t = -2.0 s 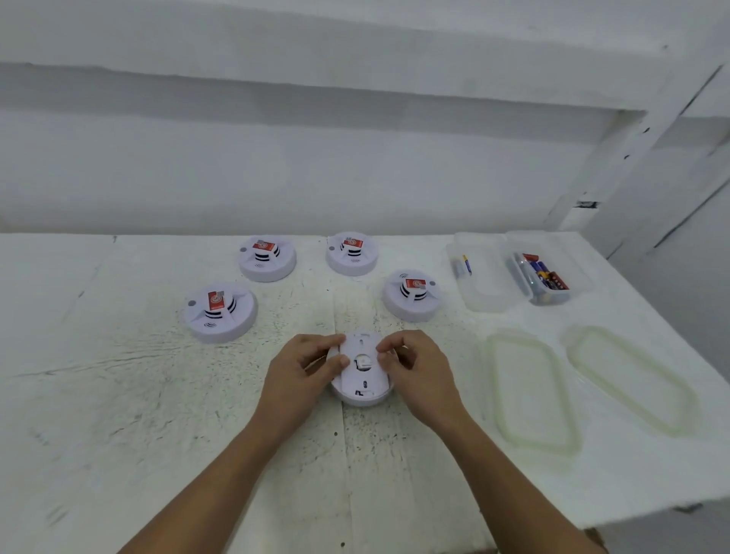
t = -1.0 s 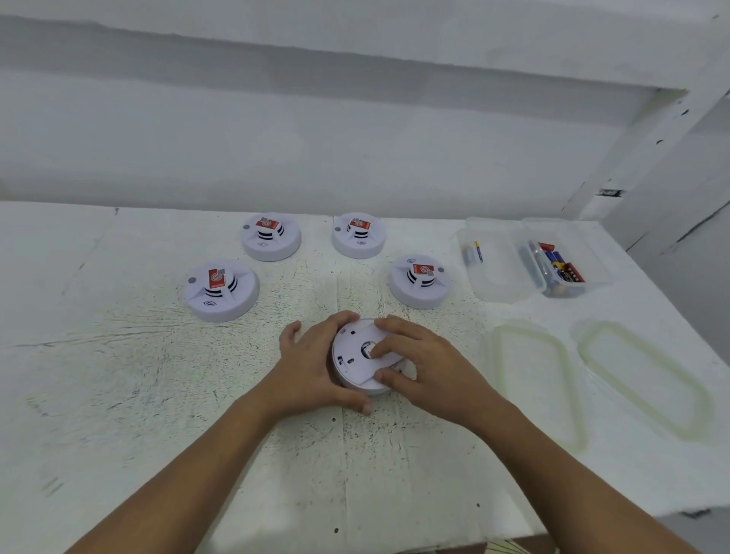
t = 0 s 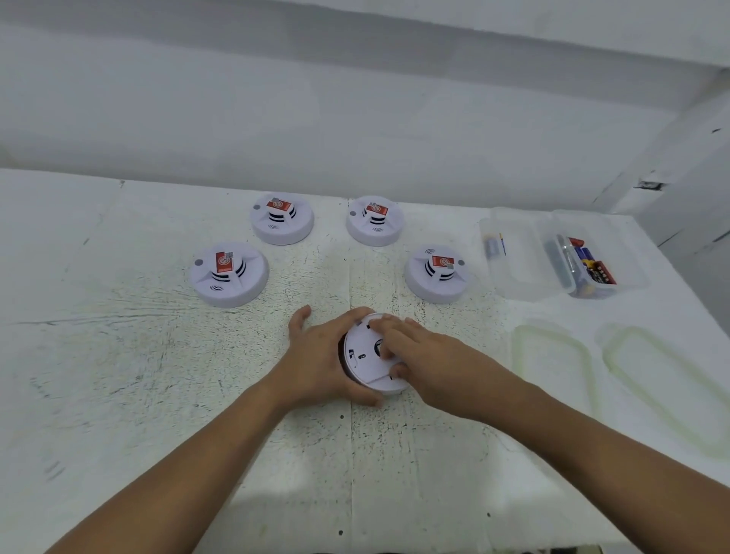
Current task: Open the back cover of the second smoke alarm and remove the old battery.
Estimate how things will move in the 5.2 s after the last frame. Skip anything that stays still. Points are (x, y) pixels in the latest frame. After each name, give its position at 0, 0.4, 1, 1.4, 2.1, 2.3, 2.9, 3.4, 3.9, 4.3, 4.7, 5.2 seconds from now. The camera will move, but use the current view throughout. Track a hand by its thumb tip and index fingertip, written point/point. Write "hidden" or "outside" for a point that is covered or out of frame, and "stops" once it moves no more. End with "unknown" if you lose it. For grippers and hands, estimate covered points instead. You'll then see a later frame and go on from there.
round white smoke alarm: (375, 355) (376, 356) (391, 358) (393, 359) (399, 358) (399, 357) (401, 356) (398, 357) (396, 357) (395, 357) (395, 355) (401, 351)
white back cover plate: (378, 350) (377, 350) (394, 356) (391, 356) (399, 357) (414, 351) (459, 341) (470, 343) (484, 346) stops
black AA battery: hidden hidden hidden hidden hidden (398, 368) (398, 368) (398, 368) (395, 357) (394, 358) (399, 337) (529, 221)
left hand: (391, 404)/(379, 307) (386, 401)/(377, 304) (408, 406)/(388, 312) (404, 401)/(396, 318) (410, 410)/(394, 313) (412, 407)/(393, 314) (418, 419)/(394, 306) (411, 405)/(394, 312) (410, 397)/(398, 313) (411, 395)/(401, 320) (410, 396)/(391, 314) (409, 396)/(386, 307)
right hand: (391, 361)/(378, 347) (393, 359)/(372, 340) (409, 368)/(384, 321) (421, 383)/(378, 325) (399, 371)/(385, 327) (405, 348)/(403, 318) (453, 349)/(463, 332) (408, 327)/(402, 329) (392, 326)/(384, 323) (390, 331)/(387, 329) (387, 331)/(390, 317) (523, 227)/(523, 214)

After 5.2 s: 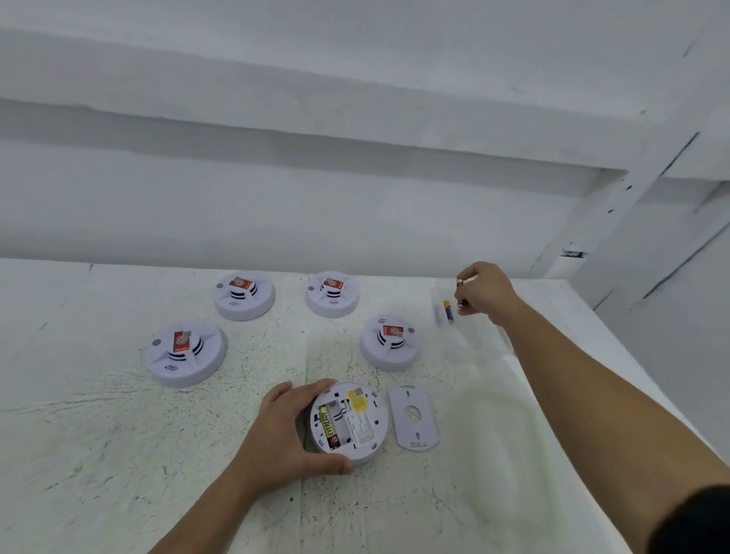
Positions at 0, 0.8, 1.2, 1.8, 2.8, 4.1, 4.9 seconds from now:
black AA battery: (461, 292) (454, 310) stops
gold-green AA battery: (328, 426) (328, 426) (328, 426) (326, 426) (326, 423) (329, 422) (376, 374)
right hand: (461, 296)/(460, 284) (464, 297)/(461, 293) (451, 306)/(443, 300) (342, 436)/(337, 439) (339, 428)/(346, 434) (369, 429)/(333, 435) (380, 357)/(368, 367)

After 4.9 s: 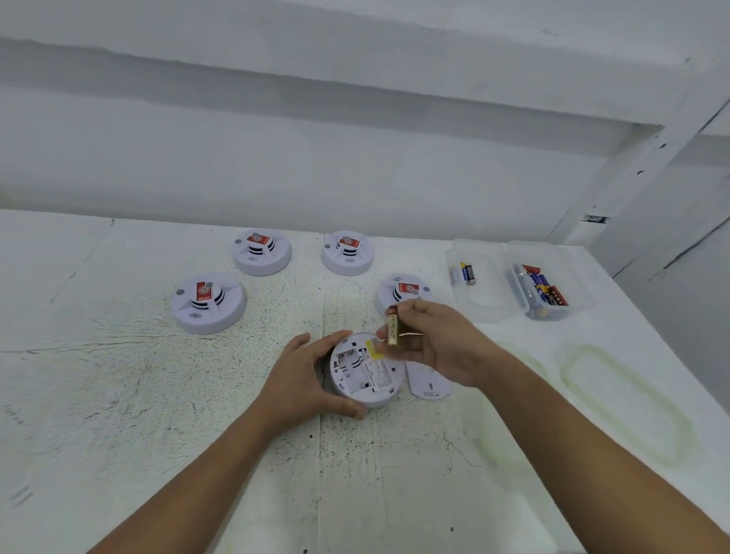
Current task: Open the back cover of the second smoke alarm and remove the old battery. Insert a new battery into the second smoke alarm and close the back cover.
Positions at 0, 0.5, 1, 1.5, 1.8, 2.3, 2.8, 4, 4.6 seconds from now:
round white smoke alarm: (366, 370) (368, 364) (369, 361) (369, 361) (370, 361) (372, 361) (370, 360) (361, 359) (357, 357)
gold-green AA battery: (392, 326) (485, 248) (481, 261) (478, 273) stops
blue and orange AA battery: hidden hidden hidden hidden hidden (546, 286) (418, 311) (351, 370) (350, 367)
left hand: (366, 419)/(351, 325) (372, 414)/(350, 325) (374, 412)/(350, 325) (376, 412)/(353, 325) (376, 412)/(355, 326) (378, 413)/(359, 327) (378, 410)/(354, 322) (366, 400)/(353, 319) (364, 397)/(351, 318)
right hand: (398, 308)/(386, 317) (491, 266)/(493, 265) (489, 263)/(485, 262) (530, 227)/(523, 232) (553, 273)/(554, 279) (555, 278)/(553, 274) (429, 306)/(420, 304) (357, 379)/(349, 365) (359, 375)/(348, 366)

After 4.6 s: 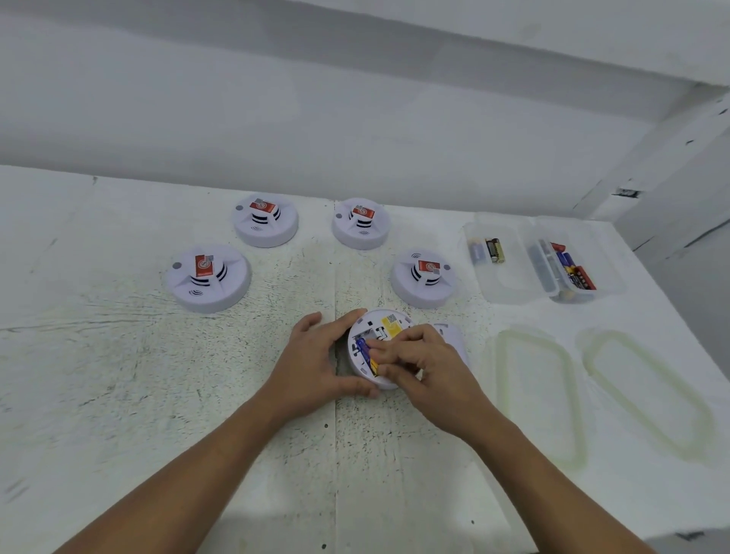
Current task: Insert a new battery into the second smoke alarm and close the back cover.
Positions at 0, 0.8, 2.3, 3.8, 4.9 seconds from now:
round white smoke alarm: (380, 348) (382, 348) (398, 343) (388, 345) (387, 344)
red AA battery: hidden hidden (640, 237) (380, 364) (376, 345)
left hand: (389, 394)/(371, 303) (388, 396)/(372, 304) (403, 390)/(378, 303) (409, 385)/(376, 298) (411, 384)/(375, 299)
right hand: (379, 365)/(367, 355) (381, 367)/(365, 354) (598, 229)/(598, 218) (376, 343)/(382, 332) (377, 323)/(392, 295)

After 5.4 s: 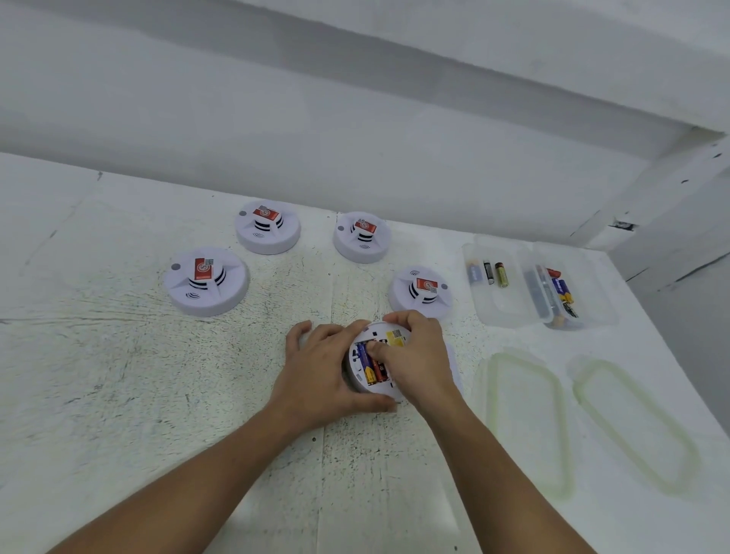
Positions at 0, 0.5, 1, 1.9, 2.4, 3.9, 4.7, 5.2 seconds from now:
round white smoke alarm: (381, 360) (381, 368) (354, 376) (347, 381) (346, 378) (344, 377) (353, 371) (345, 327)
white back cover plate: (453, 367) (453, 367) (430, 367) (356, 370) (348, 377) (344, 375) (359, 363) hidden
red AA battery: (378, 361) (378, 411) (378, 411) hidden hidden hidden hidden hidden
left hand: (403, 406)/(370, 315) (400, 414)/(373, 327) (365, 425)/(345, 327) (350, 440)/(340, 326) (351, 438)/(337, 323) (348, 437)/(340, 324) (357, 364)/(355, 356) (315, 343)/(325, 338)
right hand: (370, 340)/(386, 314) (414, 322)/(419, 313) (413, 367)/(438, 385) (361, 394)/(360, 380) (358, 397)/(357, 387) (348, 386)/(332, 343) (370, 402)/(357, 359) (371, 330)/(353, 321)

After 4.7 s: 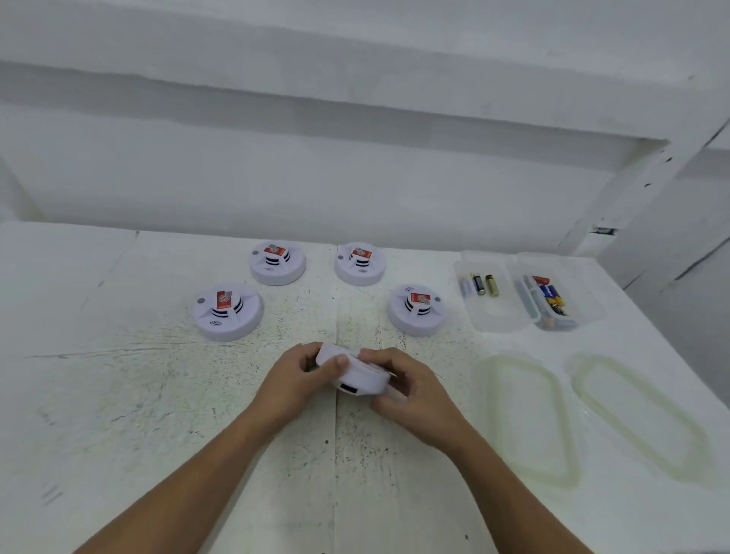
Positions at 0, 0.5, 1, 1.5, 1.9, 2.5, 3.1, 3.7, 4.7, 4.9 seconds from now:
round white smoke alarm: (354, 370) (346, 335) (347, 340) (345, 342) (345, 343) (338, 339) stops
left hand: (354, 358)/(356, 359) (320, 350)/(329, 346) (321, 355)/(325, 354) (320, 357)/(322, 355) (318, 357)/(320, 355) (314, 352)/(309, 318) stops
right hand: (373, 399)/(358, 361) (368, 336)/(352, 330) (369, 342)/(351, 342) (367, 343)/(350, 347) (367, 344)/(351, 348) (360, 349)/(358, 330) (359, 350)/(357, 332) (358, 351)/(356, 334) stops

